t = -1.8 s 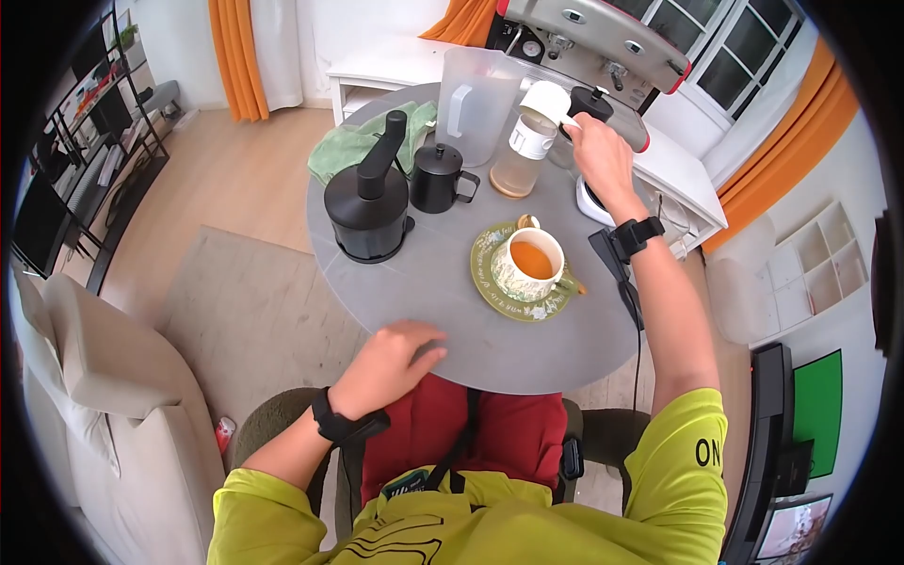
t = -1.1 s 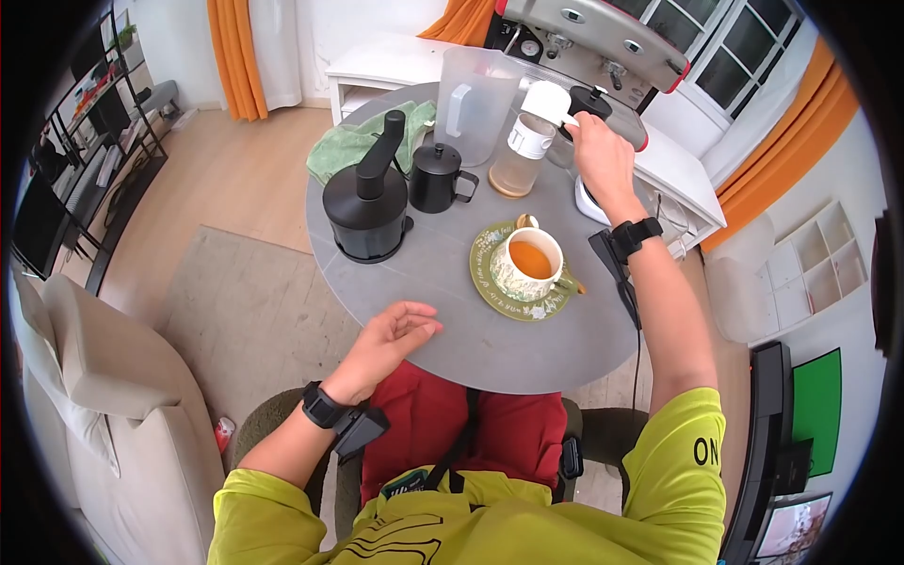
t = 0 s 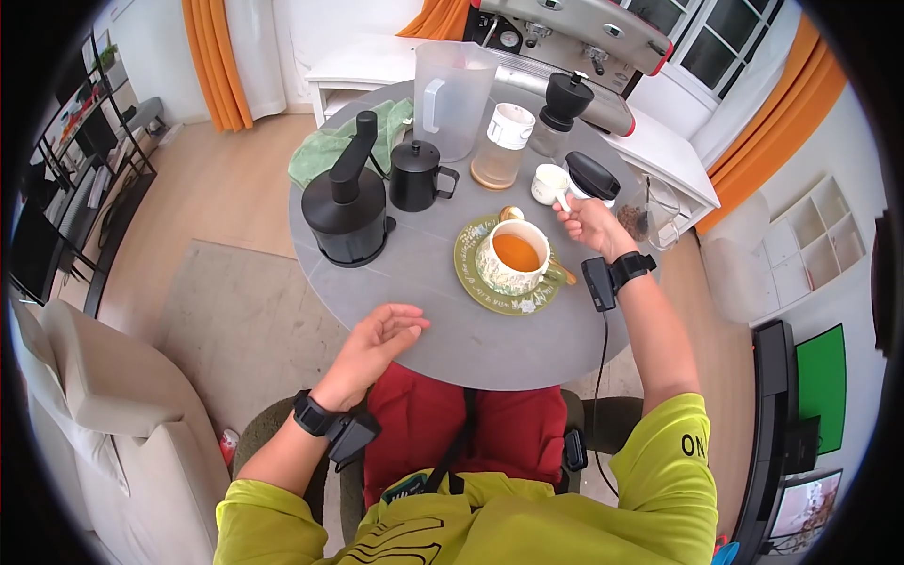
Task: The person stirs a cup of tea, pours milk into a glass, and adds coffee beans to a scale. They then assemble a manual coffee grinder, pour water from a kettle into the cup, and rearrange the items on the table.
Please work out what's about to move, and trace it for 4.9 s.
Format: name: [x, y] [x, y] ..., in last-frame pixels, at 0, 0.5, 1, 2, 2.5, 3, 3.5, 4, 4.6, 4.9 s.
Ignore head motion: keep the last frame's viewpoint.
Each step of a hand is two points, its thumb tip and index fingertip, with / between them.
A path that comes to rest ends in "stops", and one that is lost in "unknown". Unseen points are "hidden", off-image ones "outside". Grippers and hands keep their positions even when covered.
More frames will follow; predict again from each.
white ceramic filter cup: [511, 126] [511, 126] [511, 126] [509, 124] [503, 109] [508, 112] [510, 116] [558, 153] [547, 164] [534, 164]
right hand: [568, 196]/[556, 208] [557, 195]/[550, 213] [540, 136]/[537, 93] [503, 133]/[516, 94] [494, 114]/[518, 79] [503, 116]/[527, 81] [507, 118]/[532, 85] [553, 156]/[575, 122] [536, 159]/[557, 113] [499, 157]/[507, 104]

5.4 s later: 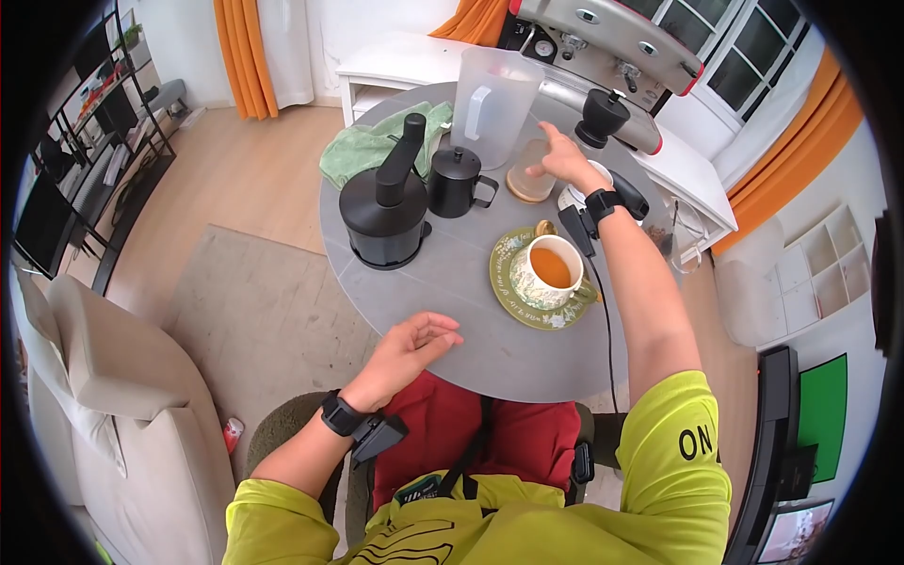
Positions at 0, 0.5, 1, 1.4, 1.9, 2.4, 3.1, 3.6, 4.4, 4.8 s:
white ceramic filter cup: [590, 178] [590, 178] [590, 178] [590, 178] [590, 178] [590, 178] [590, 178] [590, 178] [591, 183] [570, 130]
right hand: [528, 175]/[541, 125] [531, 152]/[553, 102] [534, 159]/[556, 107] [536, 155]/[564, 105] [538, 160]/[559, 109] [538, 159]/[560, 113] [533, 168]/[551, 121] [540, 143]/[559, 106] [578, 182]/[604, 151] [561, 128]/[591, 95]

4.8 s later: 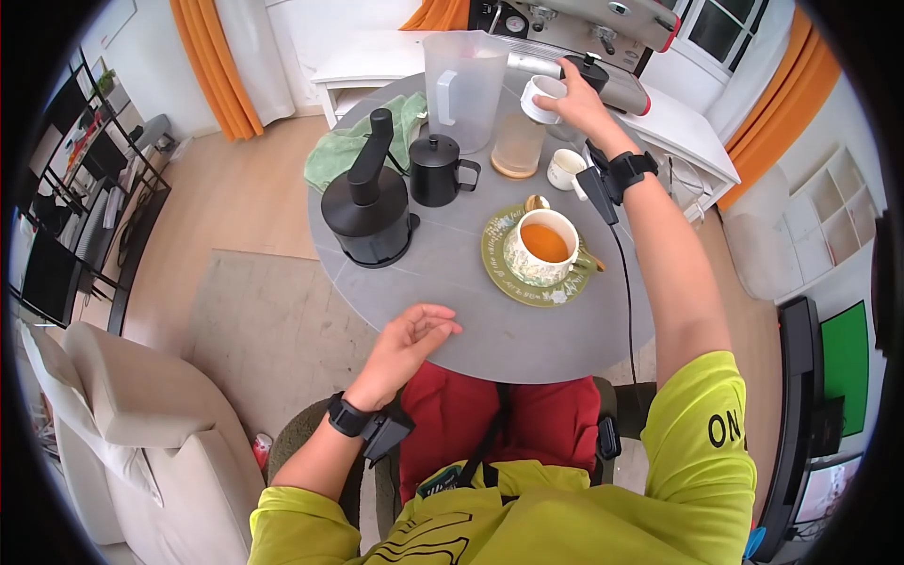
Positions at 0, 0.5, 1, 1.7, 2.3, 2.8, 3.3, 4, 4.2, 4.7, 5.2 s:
small white milk jug with handle: [566, 168] [566, 168] [566, 168] [573, 169] [594, 95] [565, 76] [562, 59] [545, 73] [546, 71] [592, 82] [579, 160]
white ceramic filter cup: [542, 99] [525, 111] stops
right hand: [534, 98]/[562, 61] [514, 115]/[540, 73] [600, 172]/[603, 178] [576, 179]/[566, 200] [601, 111]/[594, 126] [576, 95]/[582, 114] [577, 85]/[589, 89] [560, 99]/[577, 100] [563, 96]/[581, 97] [609, 98]/[600, 115] [595, 166]/[586, 184]

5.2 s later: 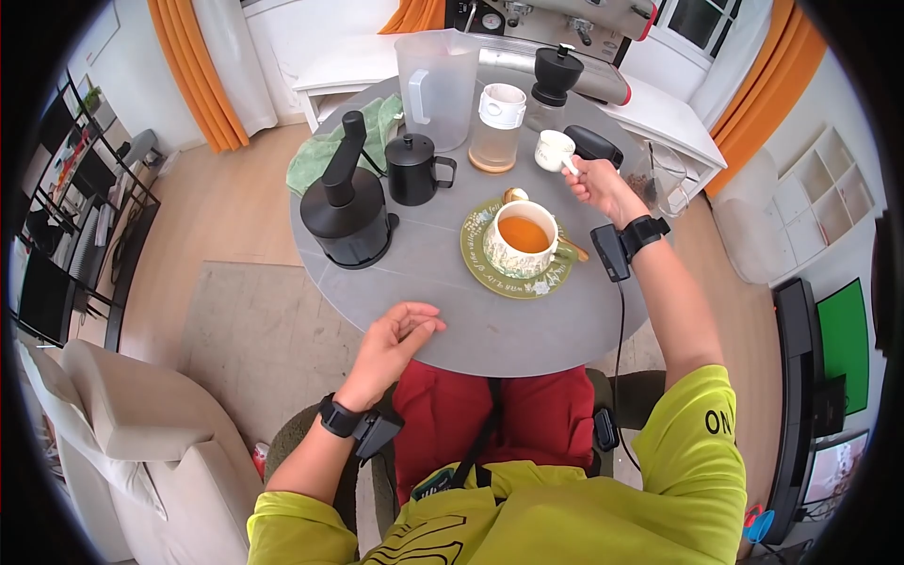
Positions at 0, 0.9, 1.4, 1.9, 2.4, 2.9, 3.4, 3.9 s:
small white milk jug with handle: [554, 150] [541, 163] stops
white ceramic filter cup: [501, 106] [501, 106] [498, 106] [503, 94] [559, 129] [551, 140] [550, 139] [541, 144]
right hand: [573, 156]/[564, 174] [560, 128]/[577, 129] [489, 114]/[513, 76] [497, 99]/[523, 62] [555, 133]/[576, 96] [546, 148]/[567, 111] [546, 150]/[567, 113] [502, 138]/[511, 85]

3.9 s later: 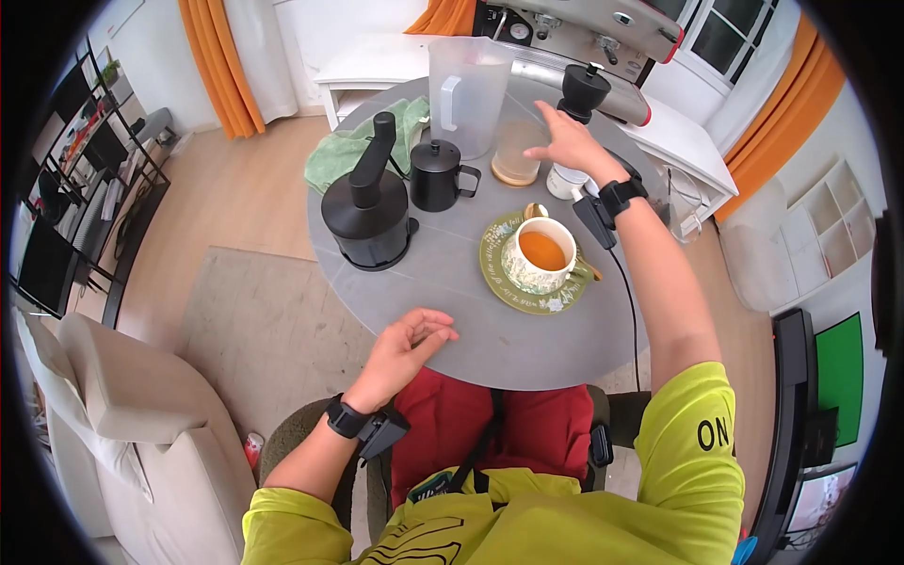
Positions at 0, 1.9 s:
clear ribbed glass: [517, 153] [623, 126]
right hand: [528, 152]/[541, 100] [614, 116]/[651, 78]

